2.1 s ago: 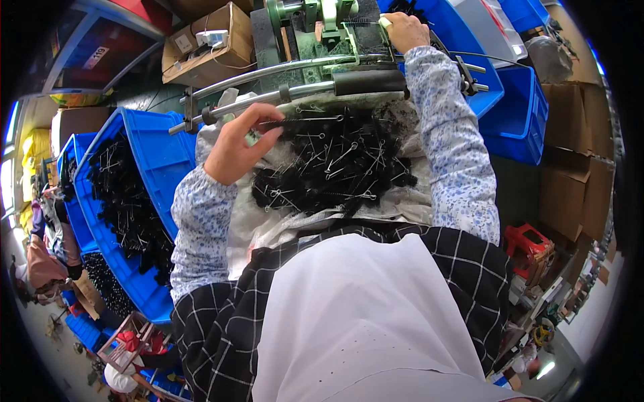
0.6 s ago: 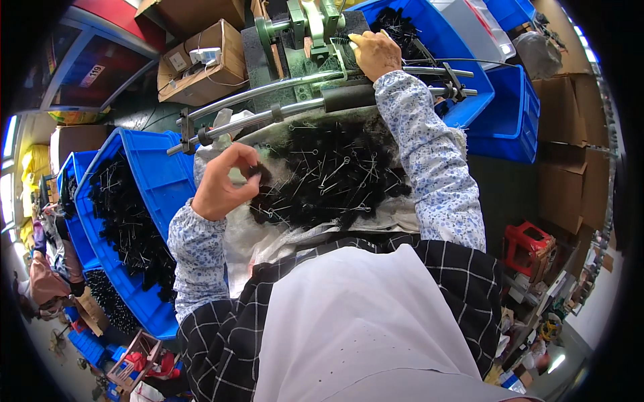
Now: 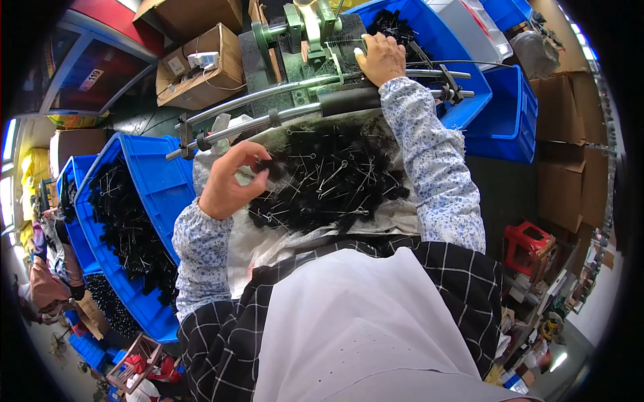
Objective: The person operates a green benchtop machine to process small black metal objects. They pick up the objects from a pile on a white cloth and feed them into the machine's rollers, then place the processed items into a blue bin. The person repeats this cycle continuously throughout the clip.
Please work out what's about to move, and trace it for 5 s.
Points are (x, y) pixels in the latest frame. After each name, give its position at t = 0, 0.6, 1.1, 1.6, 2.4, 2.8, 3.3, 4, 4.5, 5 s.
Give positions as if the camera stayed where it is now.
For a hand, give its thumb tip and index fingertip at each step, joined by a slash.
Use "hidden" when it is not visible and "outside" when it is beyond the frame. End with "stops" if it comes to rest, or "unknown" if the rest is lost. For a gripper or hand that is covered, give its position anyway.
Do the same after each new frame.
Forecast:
sliding machine carriage with black roller sleeve: (349, 100) (335, 104) (353, 101) (353, 101) (352, 101) (346, 101) (343, 102) (355, 99) stops
black bristle brush with wire handle: (343, 42) (329, 43) (404, 29) hidden hidden hidden hidden hidden hidden hidden
black bristle brush with wire handle: (273, 169) (277, 159) (310, 136) (334, 49) (338, 41) (342, 42) (336, 41) hidden hidden hidden
black bristle brush with wire handle: hidden hidden hidden hidden hidden (265, 167) (258, 150) (309, 115) (341, 42) (340, 43)
left hand: (265, 174)/(266, 154) (256, 162)/(255, 146) (286, 147)/(282, 134) (280, 167)/(281, 144) (276, 180)/(273, 167) (259, 167)/(261, 158) (254, 158)/(255, 143) (309, 124)/(309, 102) (323, 153)/(330, 136) (322, 156)/(322, 141)
right hand: (357, 50)/(362, 34) (346, 52)/(348, 40) (396, 32)/(393, 24) (350, 56)/(343, 51) (348, 42)/(341, 36) (355, 52)/(358, 40) (351, 52)/(353, 39) (329, 107)/(322, 95) (356, 45)/(350, 38) (354, 44)/(346, 37)

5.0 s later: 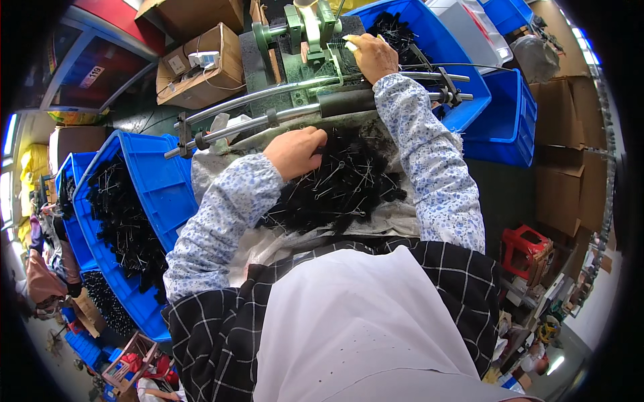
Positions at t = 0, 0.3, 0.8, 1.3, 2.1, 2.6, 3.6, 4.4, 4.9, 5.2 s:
sliding machine carriage with black roller sleeve: (348, 102) (349, 102) (310, 107) (353, 102) (353, 102) (348, 103) stops
black bristle brush with wire handle: (339, 44) (341, 43) (307, 47) (348, 40) hidden hidden hidden hidden hidden hidden
black bristle brush with wire handle: hidden (304, 140) (297, 134) (301, 122) (345, 46) (333, 42) (339, 44) hidden hidden hidden
black bristle brush with wire handle: hidden hidden hidden hidden hidden (293, 154) (281, 126) (351, 80) (333, 46) (331, 44)
left hand: (319, 157)/(319, 142) (301, 152)/(302, 132) (289, 146)/(288, 127) (280, 132)/(282, 115) (293, 158)/(304, 129) (292, 167)/(300, 142) (273, 139)/(282, 119) (329, 111)/(326, 85) (340, 148)/(353, 133) (340, 150)/(355, 134)
right hand: (353, 46)/(346, 39) (351, 49)/(354, 34) (326, 55)/(330, 51) (368, 40)/(365, 36) (357, 49)/(352, 45) (345, 45)/(339, 39) (350, 53)/(353, 40) (349, 80)/(343, 67) (346, 48)/(341, 42) (344, 48)/(338, 40)

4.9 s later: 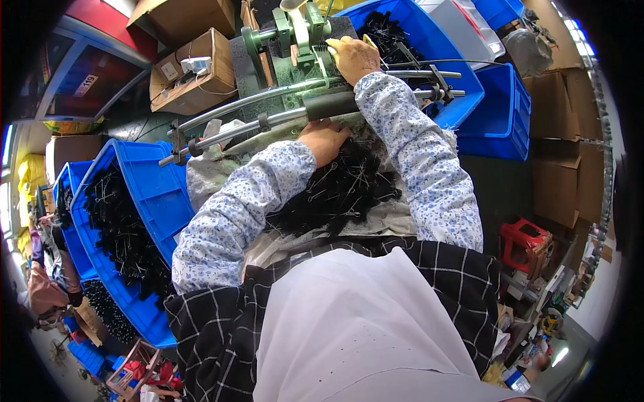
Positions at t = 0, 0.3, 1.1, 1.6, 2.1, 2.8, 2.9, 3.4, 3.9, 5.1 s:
sliding machine carriage with black roller sleeve: (335, 105) (334, 105) (294, 112) (350, 102) (350, 102) (339, 104) (339, 104) (302, 111) (346, 102) (346, 102)
black bristle brush with wire handle: (322, 47) (320, 46) (294, 49) (341, 43) hidden hidden hidden hidden hidden hidden
black bristle brush with wire handle: hidden hidden hidden (328, 127) (341, 99) (323, 45) (322, 44) (298, 49) (338, 42) hidden
black bristle brush with wire handle: hidden hidden hidden hidden hidden hidden hidden hidden (330, 145) (327, 47)
left hand: (332, 150)/(345, 134) (333, 151)/(347, 135) (326, 162)/(342, 139) (315, 130)/(322, 120) (333, 115)/(337, 100) (341, 165)/(355, 155) (341, 164)/(355, 155) (338, 166)/(351, 157) (316, 142)/(328, 130) (336, 179)/(340, 166)
right hand: (335, 49)/(330, 43) (333, 49)/(326, 42) (311, 58)/(316, 52) (363, 39)/(361, 35) (354, 87)/(347, 77) (334, 46)/(328, 38) (335, 47)/(334, 35) (315, 57)/(319, 51) (356, 41)/(357, 35) (341, 49)/(335, 45)

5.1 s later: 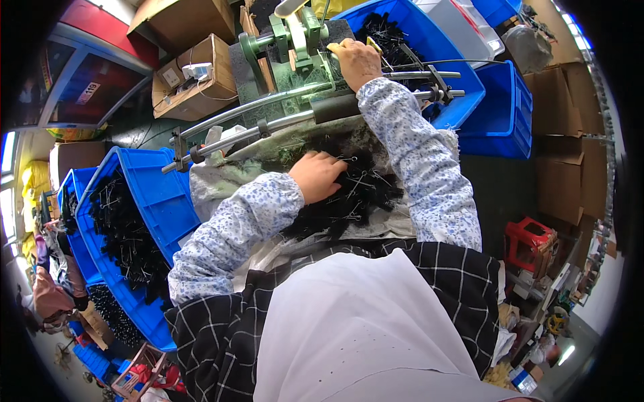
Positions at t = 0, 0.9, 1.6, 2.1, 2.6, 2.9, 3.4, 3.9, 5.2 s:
sliding machine carriage with black roller sleeve: (340, 108) (331, 109) (344, 106) (344, 106) (344, 106) (344, 106) (342, 107) (308, 115) (340, 106)
black bristle brush with wire handle: (324, 51) (322, 48) (337, 46) hidden hidden hidden hidden hidden hidden
black bristle brush with wire handle: hidden (346, 164) (325, 144) (350, 111) (347, 78) (333, 50) (326, 49) (302, 54) hidden
black bristle brush with wire handle: hidden hidden hidden hidden hidden hidden hidden (346, 153) (332, 51)
left hand: (337, 183)/(341, 169) (340, 176)/(355, 165) (320, 152)/(328, 138) (351, 140)/(353, 102) (342, 138)/(349, 105) (352, 180)/(363, 169) (353, 170)/(363, 154) (345, 163)/(351, 144) (349, 149)/(363, 123)
right hand: (338, 53)/(332, 49) (338, 59)/(341, 49) (359, 45)/(357, 39) (361, 102)/(353, 94) (355, 80)/(350, 69) (347, 53)/(341, 46) (338, 52)/(336, 42) (319, 61)/(321, 52) (348, 57)/(344, 49)

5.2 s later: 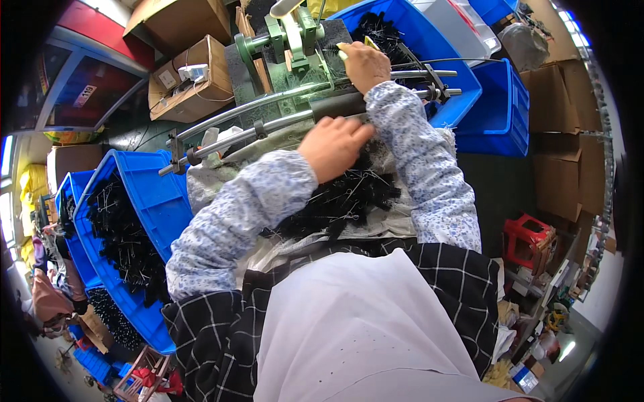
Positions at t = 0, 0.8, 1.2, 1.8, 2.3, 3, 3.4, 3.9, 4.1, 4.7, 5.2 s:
sliding machine carriage with black roller sleeve: (339, 107) (340, 107) (314, 109) (343, 108) (343, 108) (343, 108) (343, 107) (302, 115) (338, 107) stops
black bristle brush with wire handle: (331, 50) (322, 47) (310, 50) (333, 48) hidden hidden hidden hidden hidden hidden hidden
black bristle brush with wire handle: hidden (358, 157) (325, 153) (314, 117) (327, 98) (325, 49) (334, 47) (295, 53) (330, 47) hidden hidden
black bristle brush with wire handle: hidden hidden hidden hidden hidden hidden (308, 151) (314, 147) (298, 130) (316, 100) (330, 49)
left hand: (348, 150)/(363, 124) (349, 164)/(359, 150) (319, 158)/(329, 143) (297, 128)/(300, 114) (324, 107)/(322, 91) (303, 164)/(318, 148) (300, 168)/(298, 147) (305, 154)/(303, 136) (297, 139)/(301, 121) (315, 110)/(316, 92) (318, 162)/(315, 148)
right hand: (347, 56)/(343, 49) (338, 53)/(335, 39) (326, 60)/(329, 51) (354, 45)/(355, 42) (341, 92)/(339, 88) (340, 51)/(332, 43) (348, 57)/(352, 42) (313, 60)/(315, 51) (343, 56)/(346, 45) (335, 93)/(329, 80) (344, 53)/(340, 46)

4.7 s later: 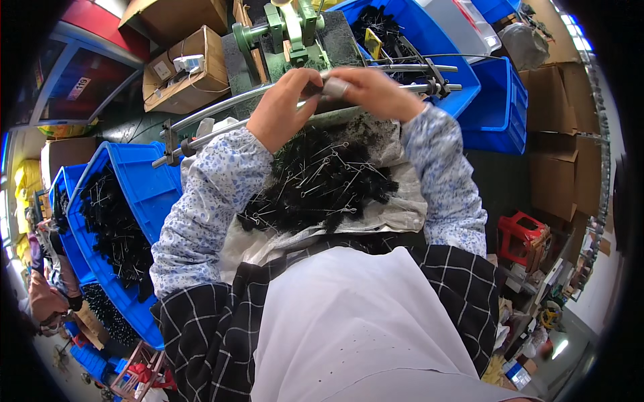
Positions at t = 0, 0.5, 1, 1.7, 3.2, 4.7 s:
sliding machine carriage with black roller sleeve: (344, 99) (344, 99) (344, 99) (341, 98) (340, 97) (301, 107)
black bristle brush with wire handle: (315, 89) (330, 40) (326, 39) (322, 38) hidden hidden
black bristle brush with wire handle: hidden hidden (314, 134) (313, 126) (320, 78) (298, 44)
left hand: (315, 100)/(316, 81) (315, 153)/(312, 139) (317, 146)/(315, 121) (311, 133)/(311, 115) (314, 89)/(314, 73) (309, 157)/(321, 139)
right hand: (334, 83)/(329, 70) (344, 44)/(341, 37) (338, 44)/(335, 36) (339, 43)/(335, 34) (334, 74)/(332, 62) (315, 52)/(317, 43)

